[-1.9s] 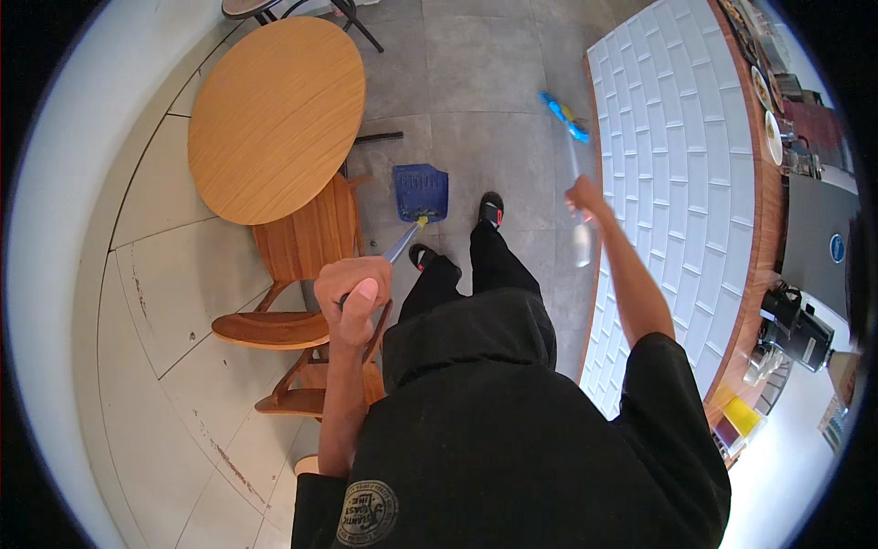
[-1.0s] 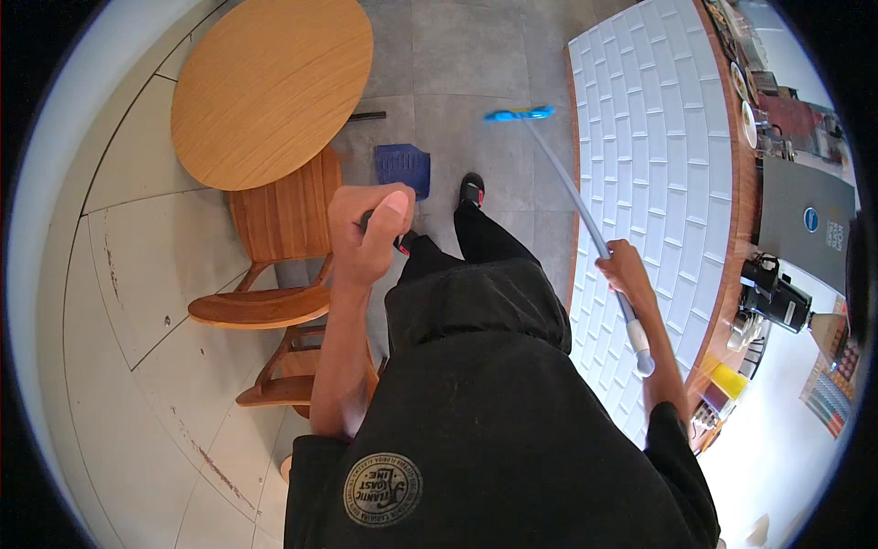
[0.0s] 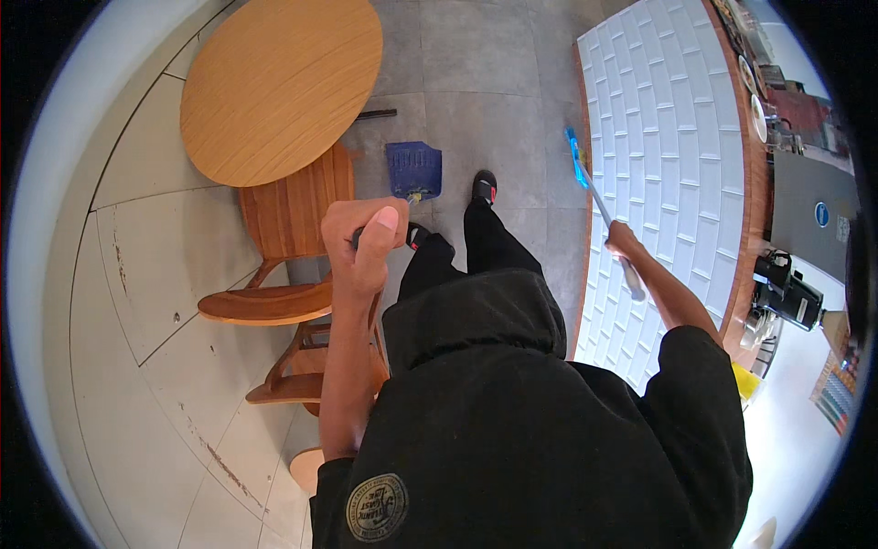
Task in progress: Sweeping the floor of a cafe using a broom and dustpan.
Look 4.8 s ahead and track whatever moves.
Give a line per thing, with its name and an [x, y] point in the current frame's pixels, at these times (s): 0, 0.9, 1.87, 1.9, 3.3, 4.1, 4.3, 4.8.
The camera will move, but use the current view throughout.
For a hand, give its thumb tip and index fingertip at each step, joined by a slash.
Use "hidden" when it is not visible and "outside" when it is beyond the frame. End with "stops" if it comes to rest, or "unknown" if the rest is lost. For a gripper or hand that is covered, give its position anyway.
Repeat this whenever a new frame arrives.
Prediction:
blue broom with long silver handle: [601, 206] [601, 197] [491, 200] [495, 198] [535, 215] [476, 238] [473, 226] [459, 225]
dark blue long-handled dustpan: [414, 188] [420, 187] [398, 215] [396, 217] [462, 277] [463, 346] [457, 350] [454, 336]
left hand: [389, 209]/[378, 241] [348, 240]/[346, 272] [408, 283]/[395, 300] [405, 284]/[392, 301] [408, 353]/[400, 369] [476, 443]/[465, 445] [471, 451]/[463, 451] [478, 442]/[468, 443]
right hand: [608, 242]/[613, 240] [631, 254]/[631, 243] [550, 265]/[541, 240] [556, 264]/[545, 237] [608, 273]/[586, 238] [570, 287]/[571, 284] [565, 272]/[565, 269] [547, 251]/[548, 249]

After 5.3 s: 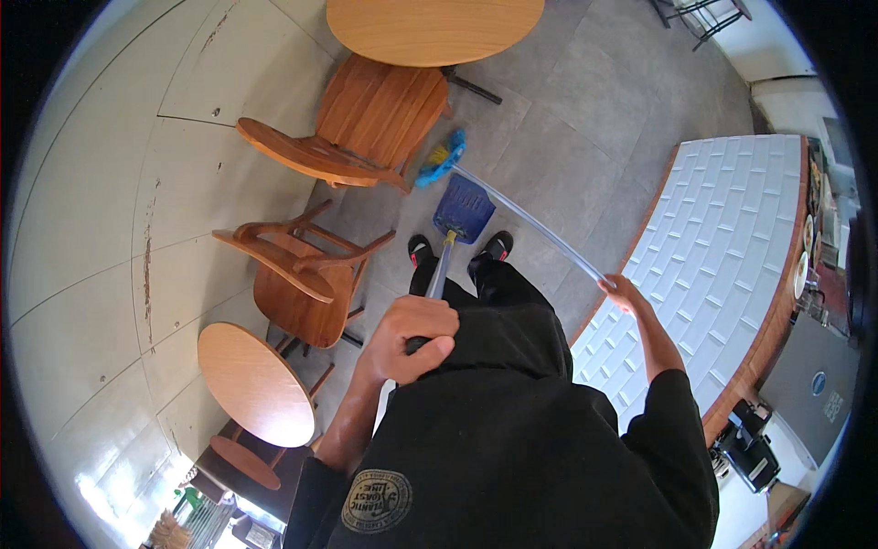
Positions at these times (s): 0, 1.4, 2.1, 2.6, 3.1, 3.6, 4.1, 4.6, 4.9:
blue broom with long silver handle: [527, 217] [500, 234] [488, 240] [505, 231] [525, 255] [511, 256] [477, 255] [488, 292] [507, 277]
dark blue long-handled dustpan: [454, 231] [318, 247] [313, 239] [343, 262] [419, 334] [449, 363] [384, 359] [312, 336] [305, 319]
left hand: [449, 342]/[430, 342] [289, 369]/[287, 370] [279, 358]/[280, 357] [286, 379]/[288, 377] [359, 433]/[345, 422] [376, 455]/[364, 446] [346, 432]/[339, 426] [313, 404]/[311, 401] [320, 386]/[319, 384]
right hand: [596, 279]/[597, 276] [519, 313]/[518, 325] [503, 315]/[503, 335] [503, 281]/[506, 292] [530, 313]/[529, 325] [520, 317]/[525, 322] [498, 320]/[506, 317] [515, 371]/[525, 362] [519, 340]/[520, 344]

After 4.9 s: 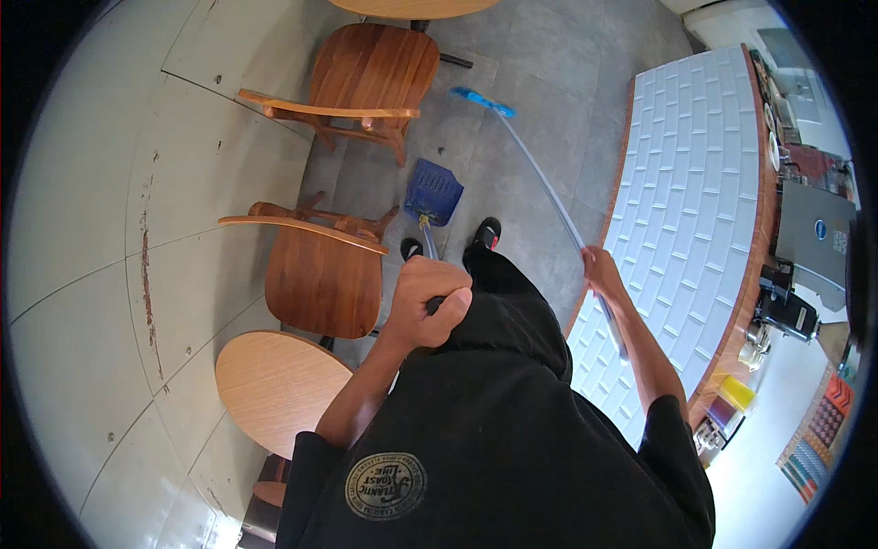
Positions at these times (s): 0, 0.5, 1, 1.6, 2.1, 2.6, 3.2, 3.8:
blue broom with long silver handle: [553, 194] [494, 221] [508, 216] [519, 243] [607, 229] [567, 235] [525, 262] [485, 269]
dark blue long-handled dustpan: [427, 214] [414, 206] [413, 209] [413, 213] [439, 218] [463, 222] [417, 224] [397, 235]
left hand: [463, 294]/[453, 300] [481, 275]/[466, 281] [483, 274]/[468, 280] [481, 283]/[467, 289] [444, 314]/[434, 316] [446, 322]/[429, 324] [455, 313]/[446, 316] [467, 311]/[453, 315]
right hand: [582, 248]/[580, 255] [521, 273]/[528, 283] [533, 273]/[534, 289] [561, 314]/[555, 325] [612, 267]/[611, 275] [550, 264]/[551, 274] [548, 324]/[550, 327] [522, 333]/[528, 336]

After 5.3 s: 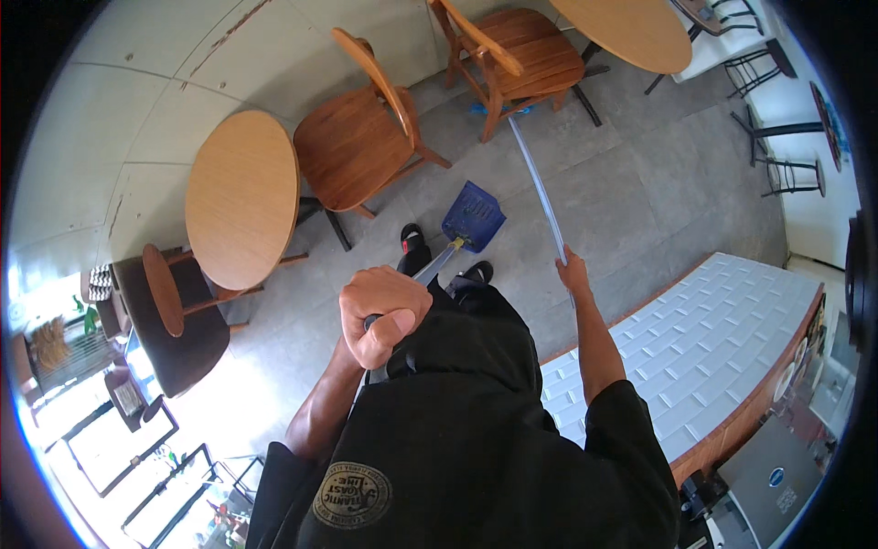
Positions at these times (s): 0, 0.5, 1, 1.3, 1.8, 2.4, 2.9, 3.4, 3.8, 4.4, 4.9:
blue broom with long silver handle: [539, 188] [540, 254] [479, 221] [479, 166] [489, 216] [480, 235] [490, 258] [549, 277] [566, 259] [562, 212] [552, 196]
dark blue long-handled dustpan: [462, 237] [400, 238] [351, 237] [340, 236] [314, 245] [338, 236] [441, 263] [515, 287] [519, 263] [506, 117] [610, 122]
left hand: [406, 315]/[395, 326] [385, 306]/[373, 314] [350, 314]/[344, 320] [342, 325]/[338, 330] [327, 323]/[323, 328] [337, 305]/[331, 309] [346, 314]/[341, 323] [437, 320]/[415, 325] [503, 298]/[494, 301] [521, 185]/[494, 190] [540, 87]/[489, 110]
right hand: [557, 263]/[566, 244] [554, 356]/[564, 336] [517, 318]/[525, 297] [512, 224]/[518, 210] [535, 282]/[537, 270] [515, 322]/[524, 316] [513, 361]/[522, 352] [533, 362]/[543, 355] [542, 339]/[552, 333] [548, 316]/[563, 310] [567, 310]/[576, 297]

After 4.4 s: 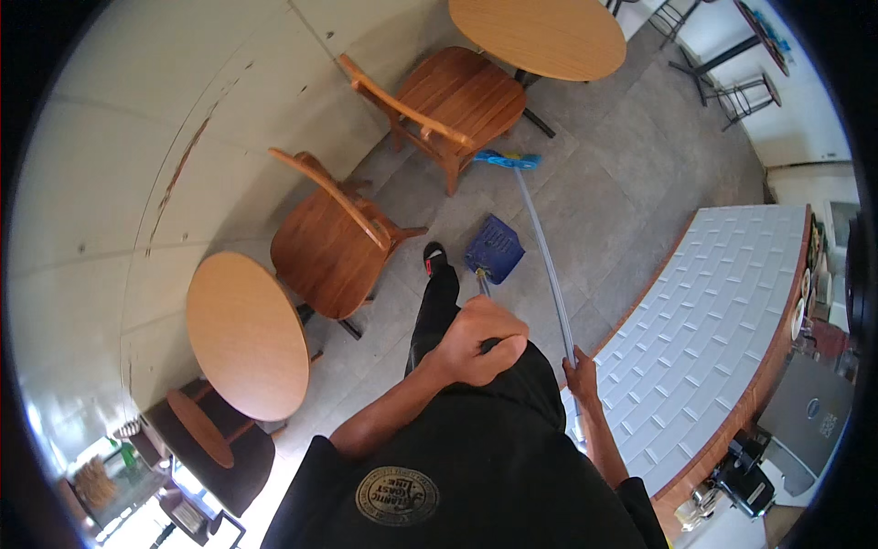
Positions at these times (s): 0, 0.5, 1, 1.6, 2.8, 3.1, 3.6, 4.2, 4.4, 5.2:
blue broom with long silver handle: [546, 255] [531, 235] [515, 211] [534, 216] [580, 253] [600, 233] [574, 258] [528, 254] [533, 248] [557, 216]
dark blue long-handled dustpan: [484, 268] [577, 196] [541, 229] [570, 214] [575, 213] [568, 203] [517, 173] [437, 157] [430, 153] [451, 201]
left hand: [518, 341]/[495, 348] [515, 255]/[470, 286] [475, 233]/[434, 286] [504, 231]/[456, 286] [479, 221]/[448, 252] [495, 235]/[469, 264] [466, 250]/[436, 277] [433, 236]/[415, 248] [434, 237]/[416, 244] [450, 225]/[441, 243]
right hand: [564, 358]/[574, 345] [578, 337]/[582, 321] [551, 277]/[552, 263] [590, 284]/[591, 274] [632, 330]/[633, 321] [628, 307]/[630, 303] [602, 335]/[599, 343] [552, 321]/[553, 336] [556, 326]/[552, 343] [557, 248]/[559, 253]

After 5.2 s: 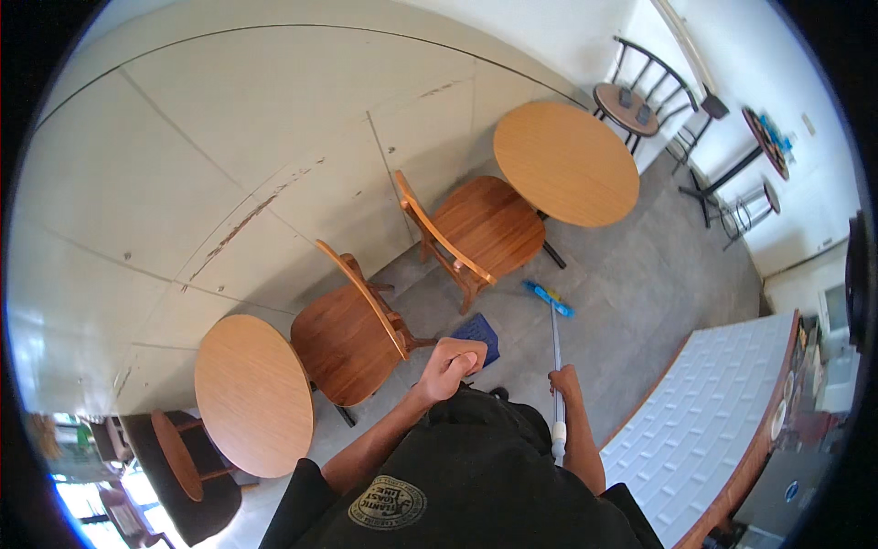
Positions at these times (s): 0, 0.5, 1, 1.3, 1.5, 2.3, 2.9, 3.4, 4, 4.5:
blue broom with long silver handle: [556, 346] [546, 338] [546, 345] [531, 333] [525, 342] [525, 347] [540, 326] [532, 331] [526, 341] [542, 350]
dark blue long-handled dustpan: [475, 339] [474, 348] [477, 361] [479, 361] [479, 361] [481, 360] [481, 358] [477, 356] [483, 356] [473, 335]
left hand: [471, 357]/[462, 368] [466, 341]/[454, 368] [470, 326]/[454, 354] [475, 330]/[455, 355] [469, 329]/[452, 352] [461, 324]/[449, 343] [468, 315]/[451, 336] [468, 319]/[450, 341] [472, 334]/[452, 354] [443, 304]/[425, 326]
right hand: [552, 374]/[553, 378] [544, 367]/[548, 369] [551, 377]/[555, 382] [532, 362]/[537, 364] [528, 378]/[534, 381] [529, 383]/[534, 383] [543, 358]/[548, 361] [536, 356]/[541, 362] [528, 370]/[532, 374] [548, 382]/[552, 385]

